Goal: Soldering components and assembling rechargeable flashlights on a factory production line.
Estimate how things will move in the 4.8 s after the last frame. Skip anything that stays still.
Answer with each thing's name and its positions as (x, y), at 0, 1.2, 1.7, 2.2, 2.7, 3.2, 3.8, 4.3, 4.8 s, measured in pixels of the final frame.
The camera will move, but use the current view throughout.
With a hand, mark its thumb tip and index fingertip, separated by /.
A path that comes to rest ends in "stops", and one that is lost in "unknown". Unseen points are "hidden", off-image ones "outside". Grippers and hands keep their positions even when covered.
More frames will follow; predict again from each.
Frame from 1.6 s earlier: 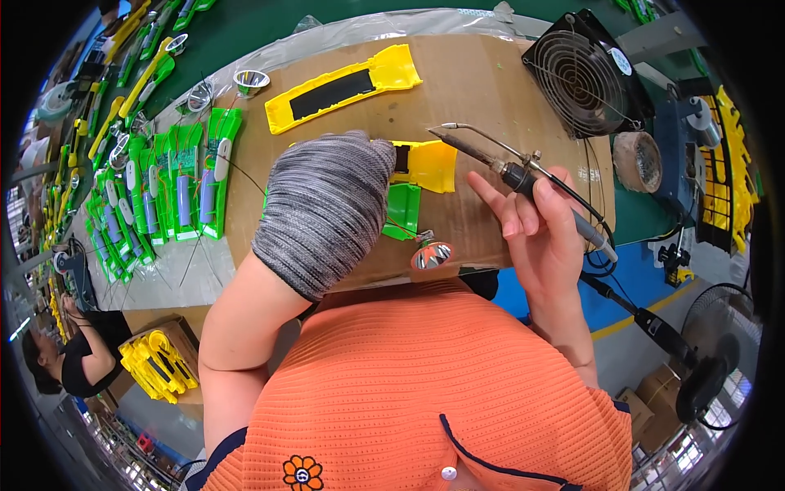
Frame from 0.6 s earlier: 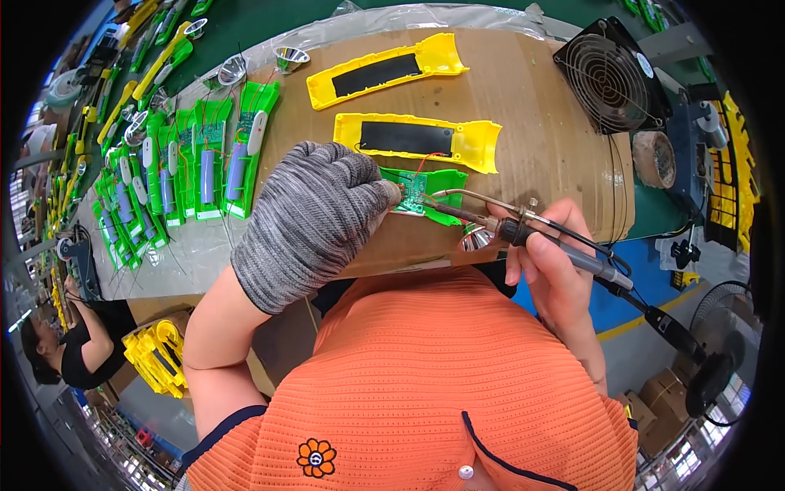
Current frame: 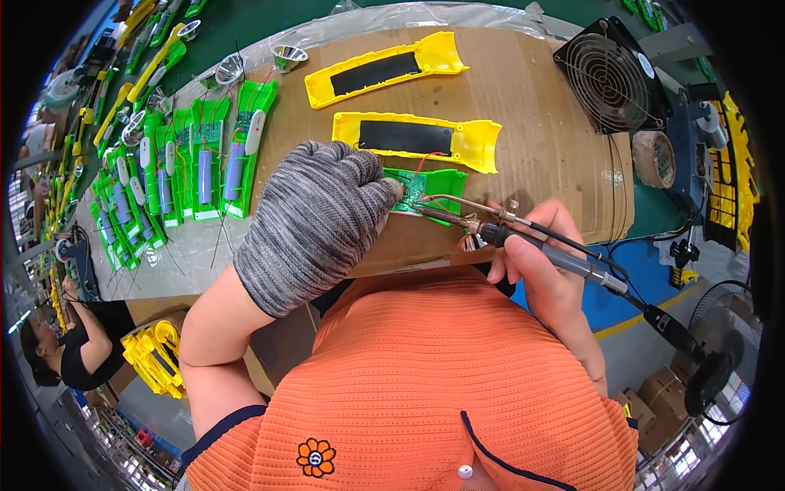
soldering iron: (498, 234) (568, 184) (576, 186) (577, 193) (575, 191) (584, 215) (515, 201) (498, 188) (492, 187)
yellow flashlight shell with solar panel: (415, 139) (413, 146) (372, 23) (219, 14) stops
green flashlight body with battery and reflector: (402, 193) (391, 191) (379, 62) (245, 4) stops
green flashlight body with battery and reflector: hidden hidden hidden outside outside (382, 172) (397, 180) stops
left hand: (377, 208)/(389, 190) (369, 168)/(390, 120) (310, 91)/(339, 8) outside (158, 31)/(158, 13) (307, 181)/(338, 140) (385, 193)/(390, 175) (381, 193)/(386, 172) (380, 198)/(388, 173)
right hand: (511, 242)/(527, 233) (586, 191)/(584, 196) (591, 191)/(591, 201) (592, 194)/(589, 209) (592, 194)/(588, 208) (597, 218)/(596, 213) (532, 201)/(542, 193) (517, 186)/(531, 180) (511, 186)/(526, 180)

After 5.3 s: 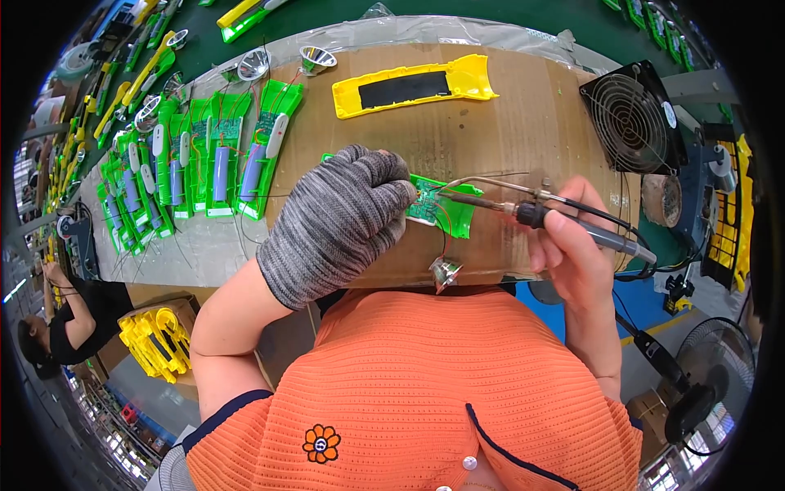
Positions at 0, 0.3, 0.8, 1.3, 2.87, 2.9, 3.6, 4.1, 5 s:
soldering iron: (532, 215) (579, 209) (570, 214) (616, 208) (535, 199) (534, 199) (556, 201) (575, 206) (555, 210)
yellow flashlight shell with solar panel: (413, 87) (413, 87) (413, 87) (468, 130) (496, 178) (496, 178) (502, 180) (507, 182) (483, 168)
left hand: (399, 217)/(409, 195) (397, 217)/(409, 195) (380, 158)/(398, 124) (481, 180)/(501, 159) (434, 163)/(444, 151) (434, 163)/(443, 151) (433, 163)/(442, 151) (435, 164)/(441, 154) (447, 198)/(454, 178)
right hand: (549, 215)/(558, 213) (596, 211)/(595, 208) (588, 216)/(590, 215) (633, 217)/(630, 218) (550, 201)/(561, 199) (550, 200)/(561, 198) (575, 201)/(579, 196) (592, 210)/(597, 205) (578, 212)/(572, 215)

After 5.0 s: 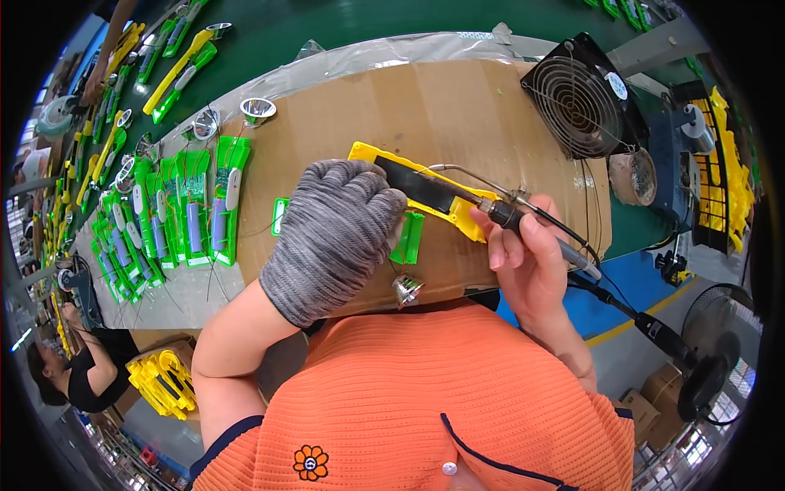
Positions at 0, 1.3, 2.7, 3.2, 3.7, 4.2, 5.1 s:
soldering iron: (507, 216) (515, 230) (516, 194) (526, 192) (556, 208) (492, 277) (461, 281)
yellow flashlight shell with solar panel: (424, 188) (443, 195) (416, 191) (391, 189) stops
green flashlight body with battery and reflector: (400, 234) (400, 234) (400, 234) (400, 234) (400, 234) (380, 230) (382, 235)
left hand: (393, 223)/(397, 203) (419, 203)/(411, 197) (405, 203)/(395, 194) (408, 312)/(432, 296) (355, 279)/(338, 265) (347, 254)/(356, 240) (353, 257)/(365, 240)
right hand: (531, 214)/(527, 217) (528, 236)/(539, 229) (540, 192)/(539, 206) (548, 196)/(548, 209) (575, 213)/(575, 228) (509, 280)/(516, 269) (474, 291)/(491, 280)

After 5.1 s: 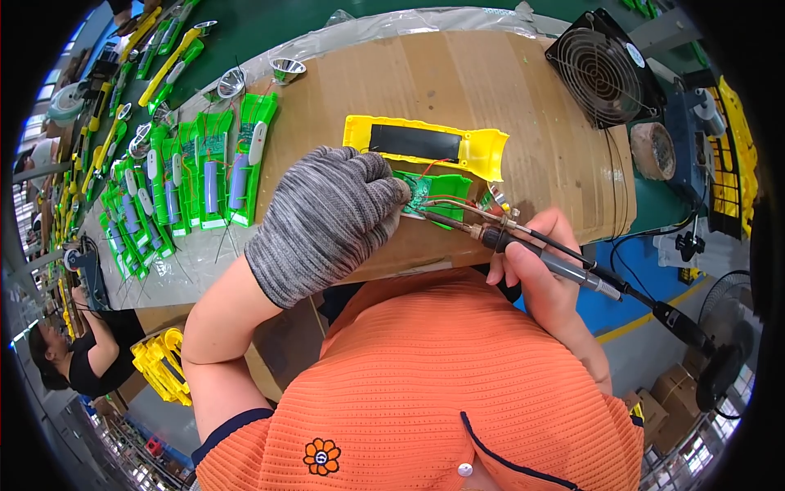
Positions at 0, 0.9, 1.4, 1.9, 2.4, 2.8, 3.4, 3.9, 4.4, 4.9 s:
soldering iron: (497, 239) (580, 171) (587, 171) (559, 133) (583, 101) (556, 112) (560, 103) (565, 100) (570, 98) (570, 105)
yellow flashlight shell with solar panel: (424, 144) (427, 142) (439, 124) (249, 8) (150, 86) stops
green flashlight body with battery and reflector: (411, 196) (395, 191) (437, 156) (254, 24) (148, 105) stops
left hand: (384, 212)/(398, 193) (374, 134)/(395, 109) (366, 146)/(417, 97) (231, 49)/(237, 2) (119, 336)/(96, 312) (204, 346)/(166, 329) (201, 355)/(160, 360) (195, 357)/(152, 356) (195, 357)/(155, 348) (193, 370)/(156, 361)
right hand: (511, 248)/(527, 239) (596, 179)/(596, 188) (599, 176)/(601, 185) (572, 137)/(578, 145) (600, 110)/(602, 144) (581, 113)/(583, 120) (585, 103)/(580, 113) (589, 98)/(586, 104) (589, 100)/(588, 100) (593, 109)/(588, 109)

